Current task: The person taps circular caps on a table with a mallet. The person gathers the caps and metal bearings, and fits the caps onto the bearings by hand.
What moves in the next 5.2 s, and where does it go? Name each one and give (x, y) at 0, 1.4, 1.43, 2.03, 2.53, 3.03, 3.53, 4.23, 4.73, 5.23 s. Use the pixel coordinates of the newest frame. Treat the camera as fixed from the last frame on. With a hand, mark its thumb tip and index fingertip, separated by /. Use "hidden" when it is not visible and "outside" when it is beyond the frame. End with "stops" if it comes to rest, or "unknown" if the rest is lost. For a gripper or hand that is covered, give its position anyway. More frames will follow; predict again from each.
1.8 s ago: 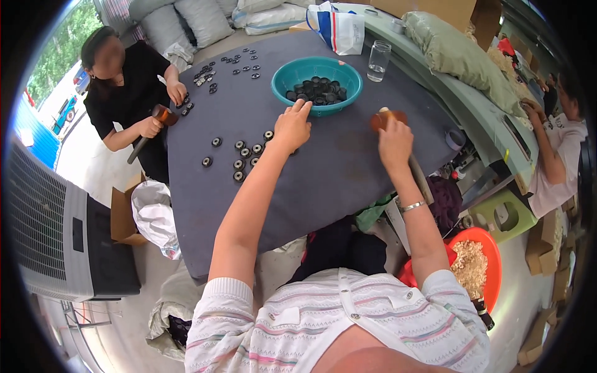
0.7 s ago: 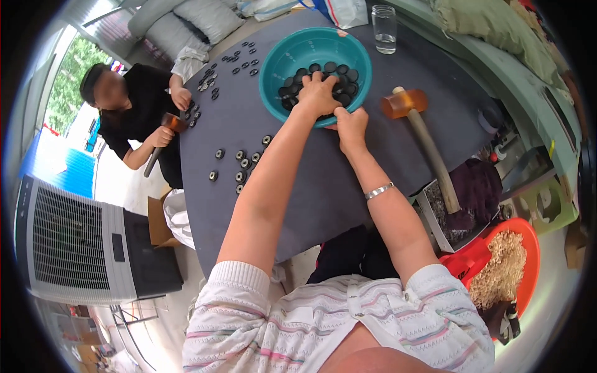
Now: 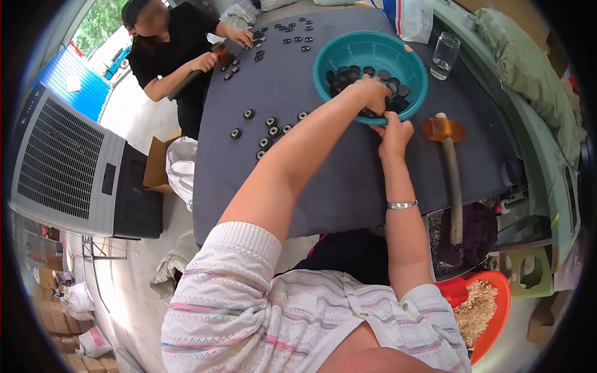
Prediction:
handful of black round caps: (371, 101) (312, 78) (298, 82) (248, 153) (237, 152) (239, 170) (236, 150) (238, 150) (242, 160) (248, 151)
left hand: (380, 115)/(390, 100) (316, 65)/(316, 57) (298, 70)/(300, 62) (240, 143)/(246, 138) (228, 146)/(234, 137) (230, 165)/(245, 153) (227, 143)/(232, 134) (231, 142)/(238, 134) (235, 150)/(248, 135) (241, 141)/(248, 132)
right hand: (387, 110)/(385, 107) (394, 100)/(386, 108) (396, 101)/(387, 109) (361, 119)/(365, 119) (303, 135)/(298, 123) (256, 157)/(249, 150) (296, 128)/(293, 119) (288, 121)/(287, 115) (250, 149)/(247, 142) (332, 141)/(326, 126)

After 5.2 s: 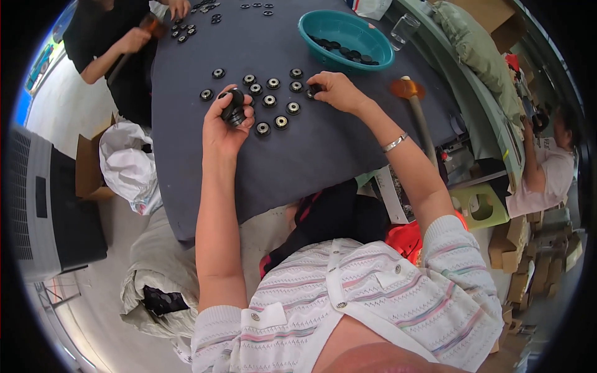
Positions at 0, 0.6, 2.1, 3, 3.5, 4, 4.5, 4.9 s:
handful of black round caps: (234, 108) (223, 111) (235, 108) (260, 121) (244, 113) (242, 119) (245, 127) (256, 127)
black round cap: (313, 90) (323, 83) (309, 93) hidden hidden hidden hidden hidden
left hand: (228, 95)/(233, 87) (218, 98)/(224, 88) (230, 98)/(235, 88) (261, 102)/(269, 100) (244, 95)/(252, 90) (242, 100)/(250, 95) (249, 111)/(260, 106) (257, 110)/(273, 107)
right hand: (317, 97)/(309, 83) (315, 95)/(314, 83) (309, 101)/(308, 90) (276, 115)/(276, 103) (297, 88)/(296, 79) (290, 94)/(294, 88) (259, 112)/(245, 100) (273, 107)/(258, 94)

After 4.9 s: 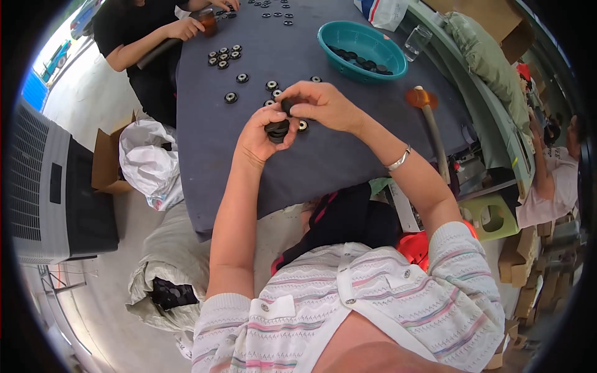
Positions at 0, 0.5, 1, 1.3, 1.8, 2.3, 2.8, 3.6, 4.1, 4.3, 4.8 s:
handful of black round caps: (277, 129) (267, 120) (265, 119) (264, 120) (252, 124) (251, 123) (253, 121) (257, 118) (259, 118) (261, 117) (269, 123)
black round cap: (289, 106) (306, 88) (316, 77) stops
black round cap: hidden hidden hidden hidden hidden hidden hidden (301, 124) (299, 127) (311, 138) (311, 138)
left hand: (279, 112)/(293, 111) (266, 101)/(283, 91) (264, 101)/(277, 92) (263, 101)/(275, 91) (255, 103)/(265, 94) (251, 102)/(262, 96) (245, 93)/(265, 92) (237, 91)/(261, 91) (244, 92)/(265, 93) (255, 97)/(266, 94) (267, 93)/(279, 96)
right hand: (293, 110)/(279, 98) (303, 77)/(295, 63) (317, 86)/(313, 73) (319, 87)/(311, 75) (307, 88)/(307, 79) (303, 86)/(307, 82) (255, 128)/(262, 118) (306, 133)/(297, 118) (301, 136)/(299, 122) (312, 146)/(314, 134) (299, 116)/(300, 107)

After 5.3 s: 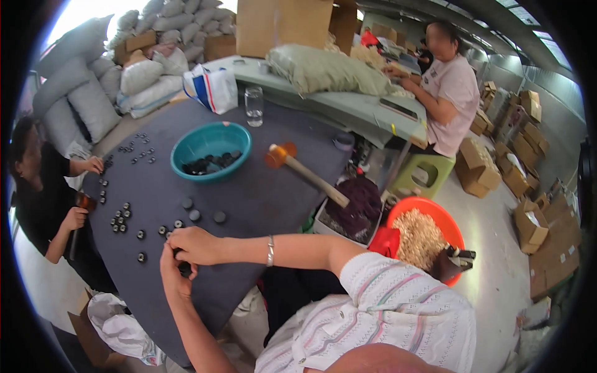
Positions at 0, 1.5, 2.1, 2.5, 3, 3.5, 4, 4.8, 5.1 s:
handful of black round caps: (184, 269) (174, 260) (175, 255) (168, 244) (173, 250) (152, 252) (152, 252) (153, 255) hidden
black round cap: hidden hidden hidden hidden hidden (190, 280) hidden hidden (189, 267)
left hand: (164, 241)/(180, 239) (151, 244)/(165, 237) (149, 246)/(166, 235) (156, 241)/(172, 238) (160, 242)/(174, 242) (142, 252)/(153, 242) (141, 253)/(152, 243) (141, 253)/(153, 245) (150, 245)/(161, 243)
right hand: (179, 256)/(174, 252) (206, 234)/(206, 231) (180, 259)/(172, 252) (171, 250)/(166, 243) (176, 253)/(168, 250) (200, 288)/(189, 278) (217, 281)/(206, 277) (198, 270)/(195, 265) (183, 267)/(182, 254)

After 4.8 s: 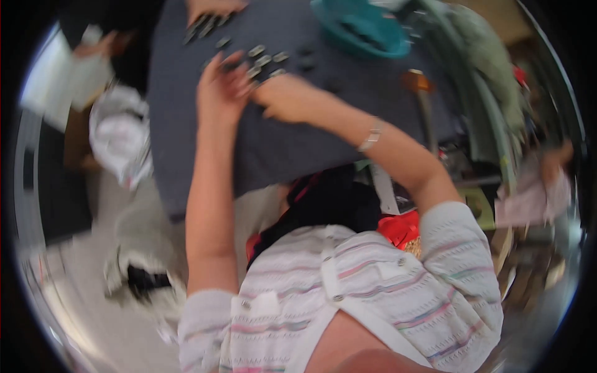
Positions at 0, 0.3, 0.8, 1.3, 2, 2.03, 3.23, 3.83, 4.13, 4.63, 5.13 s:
left hand: (216, 55)/(241, 55) (236, 53)/(251, 59) (254, 55)/(263, 55) (263, 77)/(262, 63) (266, 98)/(267, 91) (264, 98)/(264, 91) (268, 104)/(269, 100) (277, 102)/(276, 99) (271, 106)/(270, 102) (245, 82)/(241, 76) (255, 91)/(242, 82)
right hand: (267, 114)/(267, 106) (260, 99)/(268, 85) (297, 85)/(296, 78) (325, 128)/(327, 125) (319, 129)/(328, 125) (319, 129)/(327, 124) (330, 130)/(333, 115) (338, 128)/(341, 115) (336, 131)/(337, 124) (338, 130)/(340, 122) (339, 126)/(342, 114)

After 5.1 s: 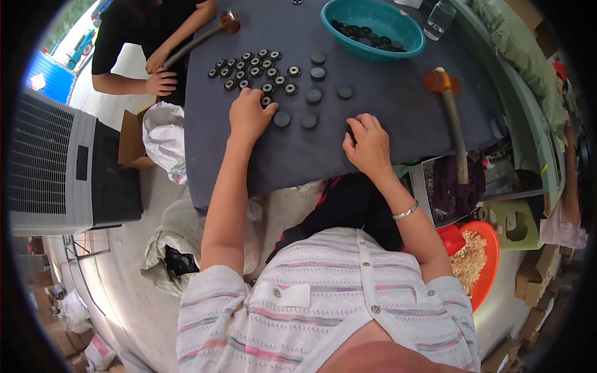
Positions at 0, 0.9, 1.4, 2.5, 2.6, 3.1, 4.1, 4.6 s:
black wheel with metal bearing: (266, 102) hidden hidden hidden hidden hidden outside (259, 110)
right hand: (349, 134)/(351, 122) (343, 138)/(346, 129) (344, 137)/(351, 136) (343, 136)/(346, 128) (343, 136)/(346, 128) (343, 136)/(347, 129) (347, 136)/(347, 126) (347, 133)/(349, 121)

